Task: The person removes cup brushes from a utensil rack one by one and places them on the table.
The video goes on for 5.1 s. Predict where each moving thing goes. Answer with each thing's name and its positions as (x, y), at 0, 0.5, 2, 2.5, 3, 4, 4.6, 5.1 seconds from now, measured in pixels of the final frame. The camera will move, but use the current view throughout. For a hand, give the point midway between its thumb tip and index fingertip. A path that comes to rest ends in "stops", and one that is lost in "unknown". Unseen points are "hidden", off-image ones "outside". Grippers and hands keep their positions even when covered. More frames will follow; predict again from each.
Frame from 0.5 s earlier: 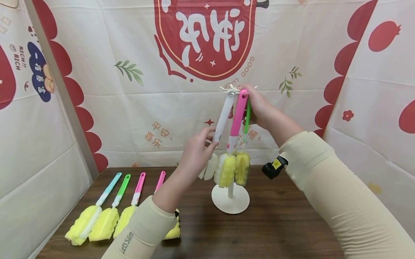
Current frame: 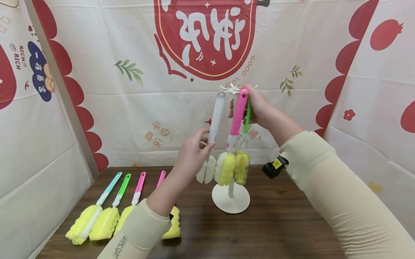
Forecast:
white sponge brush: (212, 139) (207, 145) (192, 173) (191, 181) (191, 189) (191, 191) stops
left hand: (220, 138) (215, 144) (201, 168) (198, 174) (199, 180) (198, 183) stops

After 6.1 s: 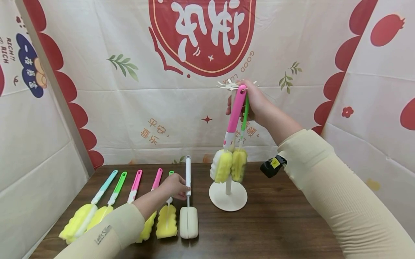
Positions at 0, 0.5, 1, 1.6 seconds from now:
white sponge brush: (189, 196) (189, 201) (190, 203) (189, 206)
left hand: (196, 188) (197, 192) (198, 195) (198, 198)

